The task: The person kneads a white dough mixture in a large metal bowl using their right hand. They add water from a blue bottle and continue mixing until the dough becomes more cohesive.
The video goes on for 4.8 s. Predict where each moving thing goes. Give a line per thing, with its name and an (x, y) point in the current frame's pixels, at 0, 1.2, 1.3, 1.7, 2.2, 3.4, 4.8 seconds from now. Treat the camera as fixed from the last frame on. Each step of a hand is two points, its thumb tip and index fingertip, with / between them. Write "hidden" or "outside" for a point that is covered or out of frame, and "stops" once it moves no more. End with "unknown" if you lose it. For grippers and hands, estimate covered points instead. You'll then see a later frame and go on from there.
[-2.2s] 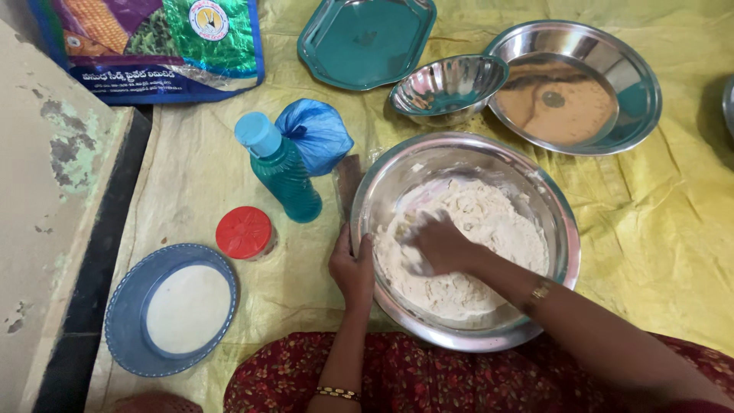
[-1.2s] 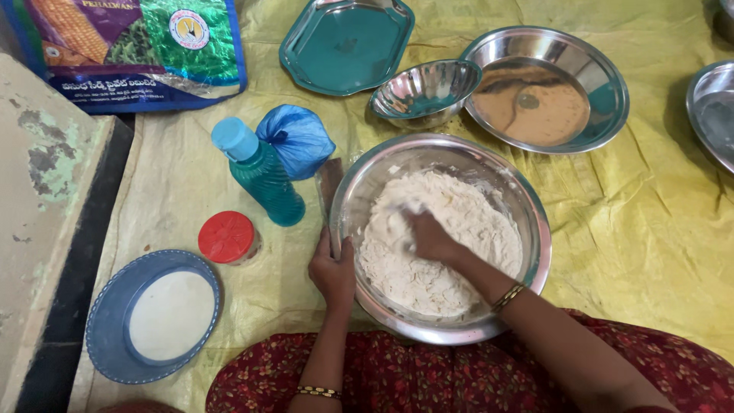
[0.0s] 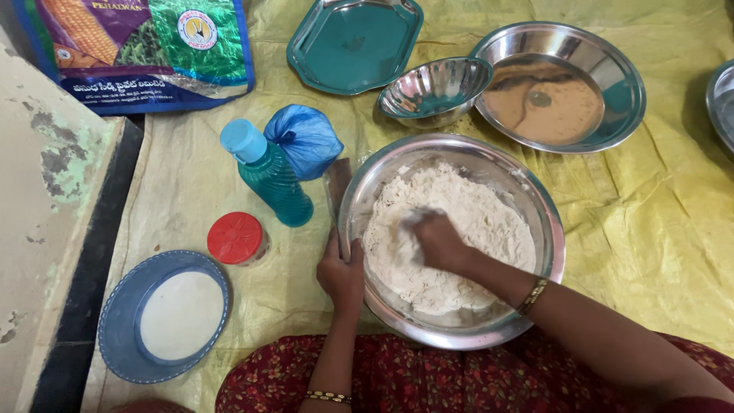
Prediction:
white dough mixture: (450, 239) (431, 240) (431, 241) (432, 240) (436, 244) (444, 244) (449, 244)
left hand: (358, 241)/(334, 228) (354, 241)/(347, 241) stops
right hand: (421, 242)/(405, 227) (447, 291)/(448, 234) (435, 270)/(444, 220) (433, 285)/(416, 241) (476, 236)/(458, 217) (368, 268)/(362, 242) (456, 316)/(431, 288)

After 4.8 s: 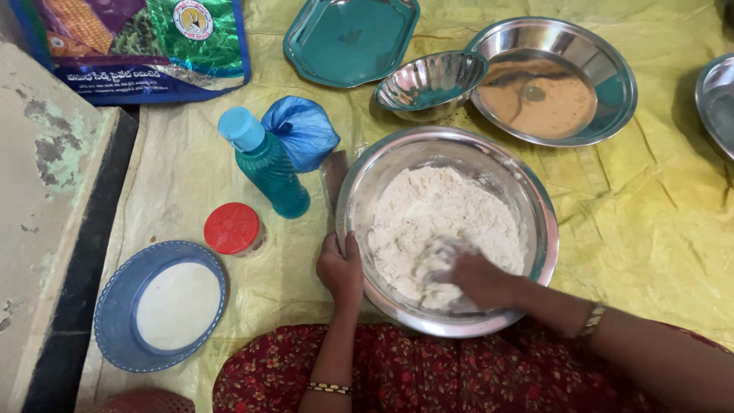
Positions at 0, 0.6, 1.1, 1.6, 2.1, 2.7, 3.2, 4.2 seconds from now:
light blue bottle cap: (241, 128) (241, 128) (241, 128) (241, 128) (241, 128) (241, 128) (260, 162) (295, 282)
white dough mixture: (445, 236) (444, 234) (447, 234) (440, 237) (439, 235) (439, 224) (445, 221) (449, 222)
left hand: (351, 234)/(345, 234) (350, 234)/(342, 232) (350, 233)/(341, 230) (350, 233)/(342, 232) (348, 233)/(336, 227) (267, 147)/(202, 135) (282, 171)/(249, 155) (299, 166)/(243, 147)
right hand: (451, 307)/(427, 280) (451, 221)/(448, 180) (393, 248)/(391, 211) (471, 253)/(445, 229) (452, 220)/(445, 188) (450, 233)/(448, 225) (448, 221)/(453, 212) (448, 219)/(446, 209)

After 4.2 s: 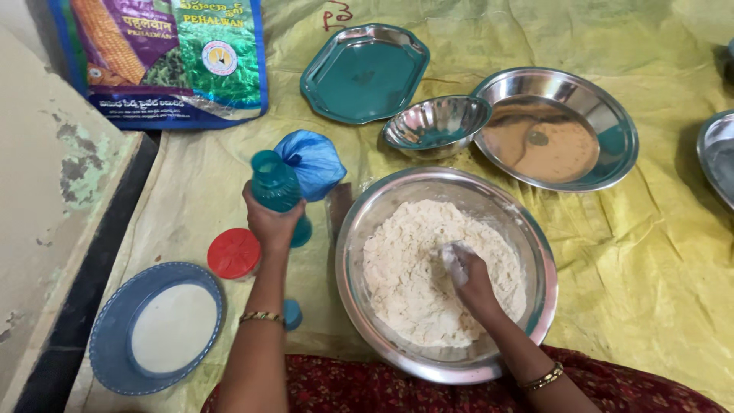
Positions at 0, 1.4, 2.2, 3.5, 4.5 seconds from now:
teal plastic water bottle: (280, 198) (361, 275) (345, 261) (391, 265) (350, 301)
white dough mixture: (440, 273) (485, 294) stops
left hand: (305, 203)/(253, 183) (377, 285)/(409, 242) (366, 278)/(372, 214) (402, 269)/(427, 222) (368, 307)/(394, 255)
right hand: (448, 262)/(447, 252) (457, 257)/(446, 255) (423, 204)/(417, 202) (488, 219)/(486, 214) (465, 259)/(454, 258)

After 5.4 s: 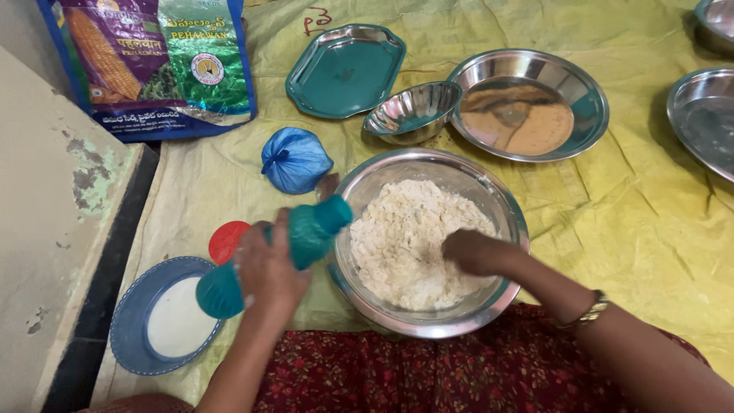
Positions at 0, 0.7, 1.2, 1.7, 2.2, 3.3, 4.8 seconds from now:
teal plastic water bottle: (275, 256) (236, 176) (246, 191) stops
white dough mixture: (421, 244) (411, 232) (410, 231) (409, 244) (414, 240) (413, 241) (404, 233)
left hand: (311, 269)/(280, 208) (265, 177)/(202, 158) (270, 189)/(217, 175) (332, 253)/(318, 248) (339, 249)/(335, 240) (339, 250)/(330, 243) (342, 251)/(328, 245)
right hand: (454, 257)/(448, 261) (447, 231)/(456, 235) (441, 238)/(442, 230) (446, 198)/(447, 191) (350, 233)/(355, 225) (366, 235)/(363, 209) (438, 302)/(410, 282)

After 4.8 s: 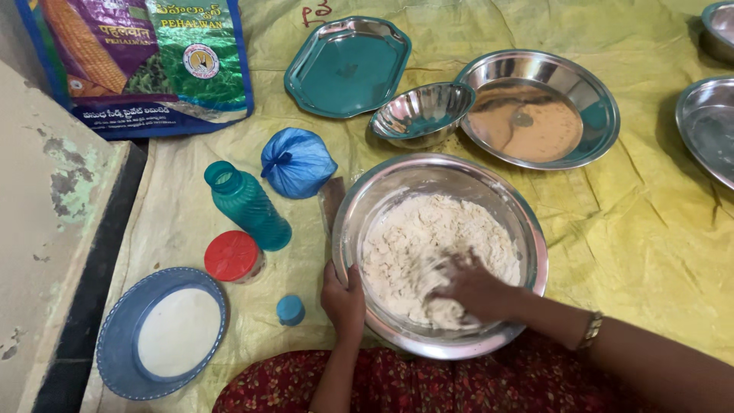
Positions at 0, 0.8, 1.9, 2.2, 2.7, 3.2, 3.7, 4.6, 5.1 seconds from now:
white dough mixture: (439, 259) (426, 259) (426, 250) (421, 255) (423, 249) (429, 254) (430, 257) (430, 263) (443, 264)
right hand: (458, 321)/(427, 298) (428, 229)/(424, 194) (416, 307)/(392, 301) (460, 282)/(441, 278) (396, 283)/(390, 243) (472, 250)/(448, 224) (471, 251)/(458, 208) (387, 216)/(383, 194) (445, 304)/(416, 304)

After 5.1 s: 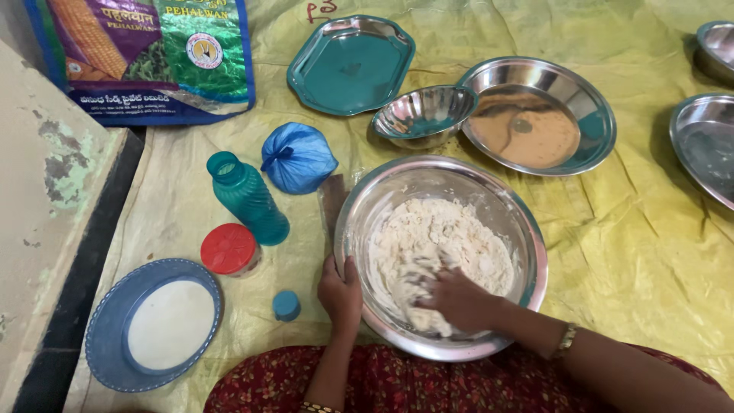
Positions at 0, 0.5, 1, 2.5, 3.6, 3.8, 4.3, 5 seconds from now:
white dough mixture: (440, 264) (438, 263) (440, 261) (434, 260) (435, 260) (437, 257) (433, 273) (427, 257)
right hand: (442, 303)/(413, 303) (453, 251)/(447, 211) (394, 285)/(361, 256) (436, 259)/(425, 209) (433, 247)/(427, 241) (391, 270)/(382, 271) (411, 218)/(408, 202) (436, 309)/(450, 256)

